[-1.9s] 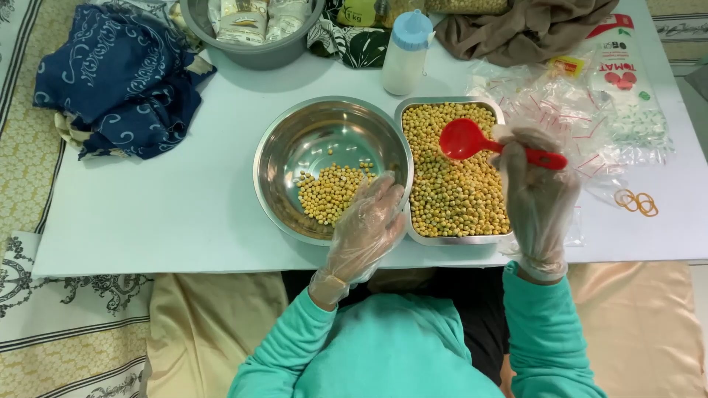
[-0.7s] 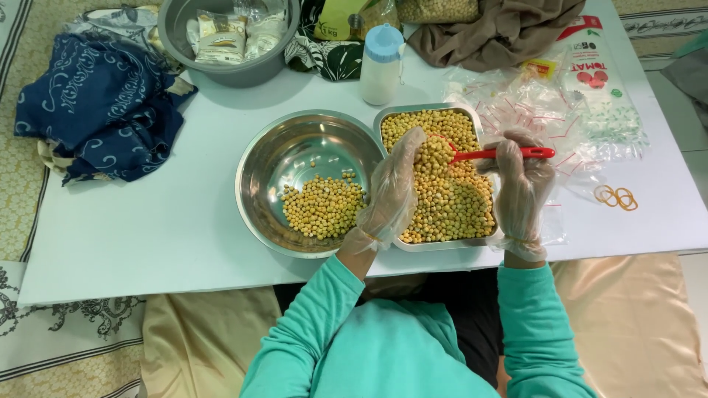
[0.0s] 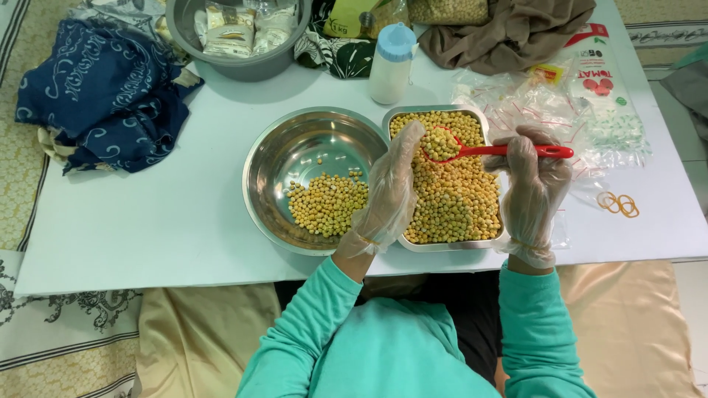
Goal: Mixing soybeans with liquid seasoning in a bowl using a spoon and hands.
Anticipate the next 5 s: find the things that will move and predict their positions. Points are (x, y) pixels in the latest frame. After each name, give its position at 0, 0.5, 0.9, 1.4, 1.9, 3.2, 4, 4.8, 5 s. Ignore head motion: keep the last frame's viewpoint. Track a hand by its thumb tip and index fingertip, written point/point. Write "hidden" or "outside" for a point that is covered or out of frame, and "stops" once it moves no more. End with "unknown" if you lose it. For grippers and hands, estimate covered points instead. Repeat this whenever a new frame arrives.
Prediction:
red plastic spoon: (493, 150) (370, 172) (415, 165) (486, 138) (478, 164) (492, 160) (414, 163) (463, 145) (453, 134)
left hand: (413, 143)/(423, 118) (296, 162)/(319, 135) (312, 163)/(332, 136) (421, 157)/(423, 135) (428, 154)/(426, 133) (418, 149)/(422, 129) (329, 157)/(357, 134) (347, 167)/(378, 147) (387, 173)/(404, 148)
right hand: (516, 139)/(518, 128) (365, 177)/(362, 161) (424, 177)/(417, 162) (492, 144)/(491, 138) (487, 157)/(483, 150) (519, 151)/(516, 144) (434, 151)/(433, 139) (466, 160)/(469, 148) (457, 146)/(455, 136)

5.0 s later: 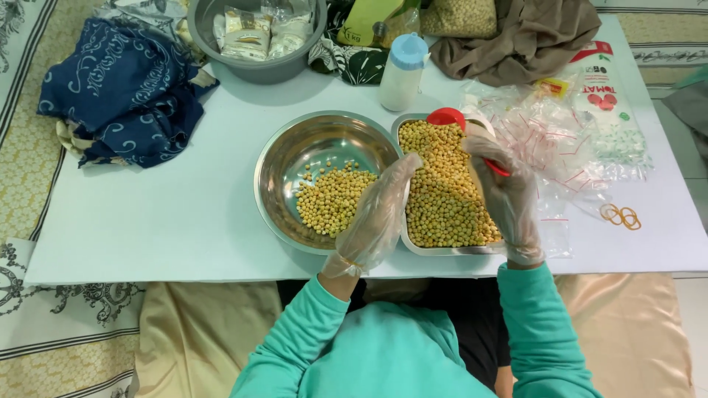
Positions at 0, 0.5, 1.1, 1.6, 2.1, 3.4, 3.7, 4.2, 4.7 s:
red plastic spoon: (468, 142) (471, 171) (477, 169) (491, 169) (500, 165) (491, 202) (450, 222) (443, 180) (430, 161)
round steel mixing bowl: (331, 182) (331, 182) (331, 182) (331, 182) (331, 182) (331, 171) (323, 162) (322, 164) (320, 169)
left hand: (405, 176)/(421, 153) (411, 192)/(422, 163) (431, 176)/(440, 144) (431, 170)/(437, 138) (426, 147)/(432, 139) (359, 229)/(366, 218) (347, 219)/(349, 209) (343, 219)/(348, 211) (337, 230)/(340, 222)
right hand: (472, 153)/(470, 144) (471, 180)/(468, 169) (495, 161)/(486, 154) (521, 159)/(521, 152) (530, 155)/(529, 148) (511, 204)/(504, 197) (461, 231)/(456, 217) (450, 185)/(446, 174) (431, 160)/(432, 151)

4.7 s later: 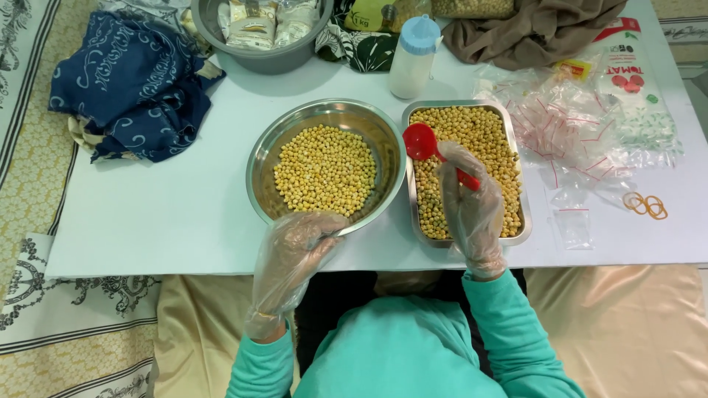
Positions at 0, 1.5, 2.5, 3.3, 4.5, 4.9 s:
red plastic spoon: (441, 157) (478, 135) (474, 172) stops
round steel mixing bowl: (326, 168) (279, 155) (266, 147) stops
left hand: (345, 234)/(348, 224) (300, 222)/(297, 214) (385, 157)/(380, 141) (354, 119)/(354, 121) (388, 140)/(384, 145) (382, 147)/(384, 151)
right hand: (443, 159)/(443, 149) (486, 137)/(479, 135) (396, 153)/(390, 153) (381, 149)/(384, 149) (366, 96)/(365, 86) (349, 109)/(350, 100)

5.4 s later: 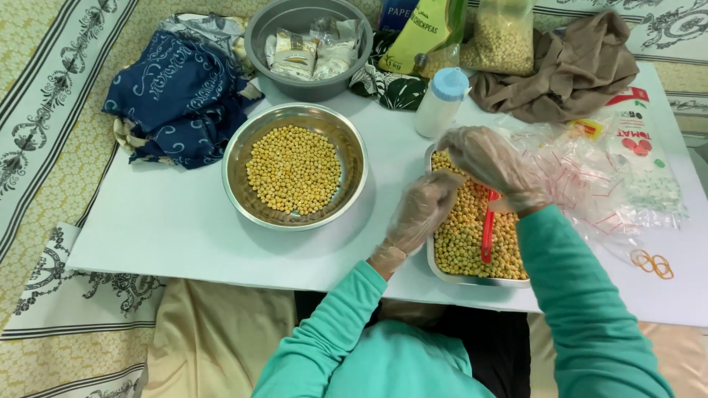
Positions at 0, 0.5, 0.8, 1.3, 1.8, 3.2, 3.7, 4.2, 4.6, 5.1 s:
round steel mixing bowl: (295, 166) (296, 170) (304, 172) (366, 195) stops
white squeeze bottle with blue cap: (441, 104) (441, 104) (441, 104) (441, 104) (440, 105) (408, 146) (408, 177) (408, 171) (423, 180) (449, 188)
left hand: (459, 176)/(463, 187) (366, 194)/(358, 178) (369, 198)/(367, 198) (422, 236)/(422, 234) (426, 246)/(428, 231) (423, 174)/(408, 122) (414, 203)/(423, 148) (416, 210)/(412, 164) (380, 150)/(416, 165) (347, 142)/(410, 149)
right hand: (445, 142)/(449, 152) (497, 172)/(495, 174) (491, 163)/(479, 156) (453, 136)/(474, 105) (424, 122)/(443, 86) (398, 138)/(414, 131) (437, 180)/(429, 160) (423, 192)/(412, 146) (438, 183)/(436, 152) (482, 177)/(458, 167)

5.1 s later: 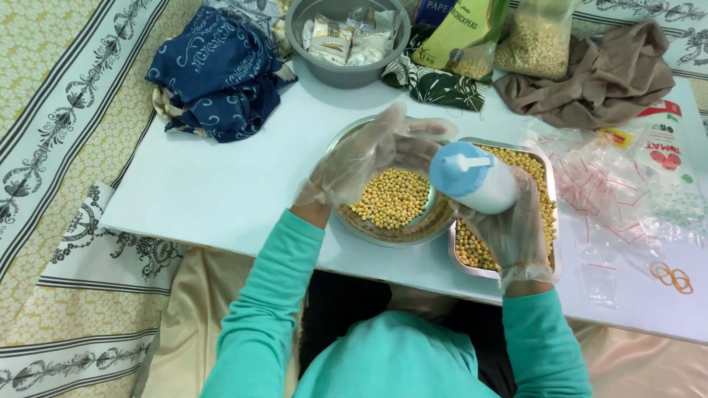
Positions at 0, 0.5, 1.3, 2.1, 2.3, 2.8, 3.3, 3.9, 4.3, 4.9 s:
white squeeze bottle with blue cap: (475, 179) (462, 183) (440, 163) (475, 176) (463, 157) (455, 185) (439, 149) (453, 174) (400, 145) (450, 145)
left hand: (397, 111)/(448, 130) (457, 188)/(444, 156) (412, 146)/(437, 147) (443, 166)/(473, 154) (430, 145)/(456, 137) (424, 169)/(449, 171) (405, 136)/(429, 137) (416, 155)/(451, 158) (369, 141)/(400, 138) (399, 156)/(430, 158)
right hand: (515, 166)/(488, 156) (503, 177)/(490, 166) (425, 173)/(471, 136) (474, 190)/(511, 156) (453, 168)/(492, 131) (436, 198)/(483, 153) (427, 159)/(467, 125) (434, 180)/(476, 139) (390, 153)/(422, 113) (433, 153)/(471, 115)

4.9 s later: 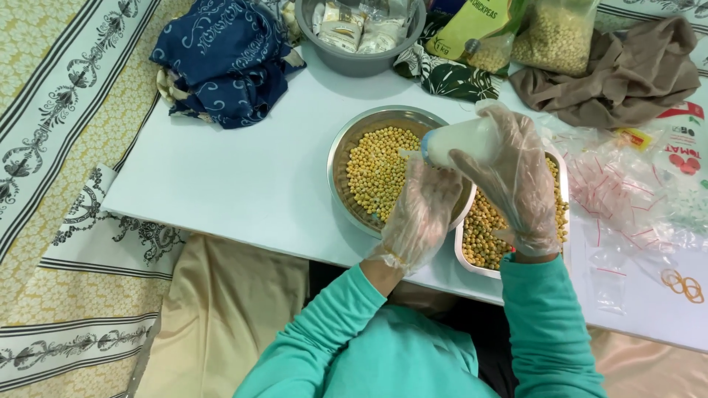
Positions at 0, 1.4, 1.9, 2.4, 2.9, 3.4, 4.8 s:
white squeeze bottle with blue cap: (460, 144) (412, 161) (419, 138) (410, 138) (428, 161) (470, 164) (465, 163)
left hand: (407, 153)/(438, 156) (340, 173)/(395, 154) (410, 150)/(424, 110) (362, 136)/(395, 121) (424, 180)/(430, 133) (342, 197)/(388, 159) (422, 181)/(414, 149)
right hand: (443, 152)/(483, 114) (385, 144)/(399, 99) (398, 141)/(410, 112) (419, 133)/(405, 119) (415, 169)/(435, 132) (489, 159)/(503, 144) (508, 151)/(497, 127)

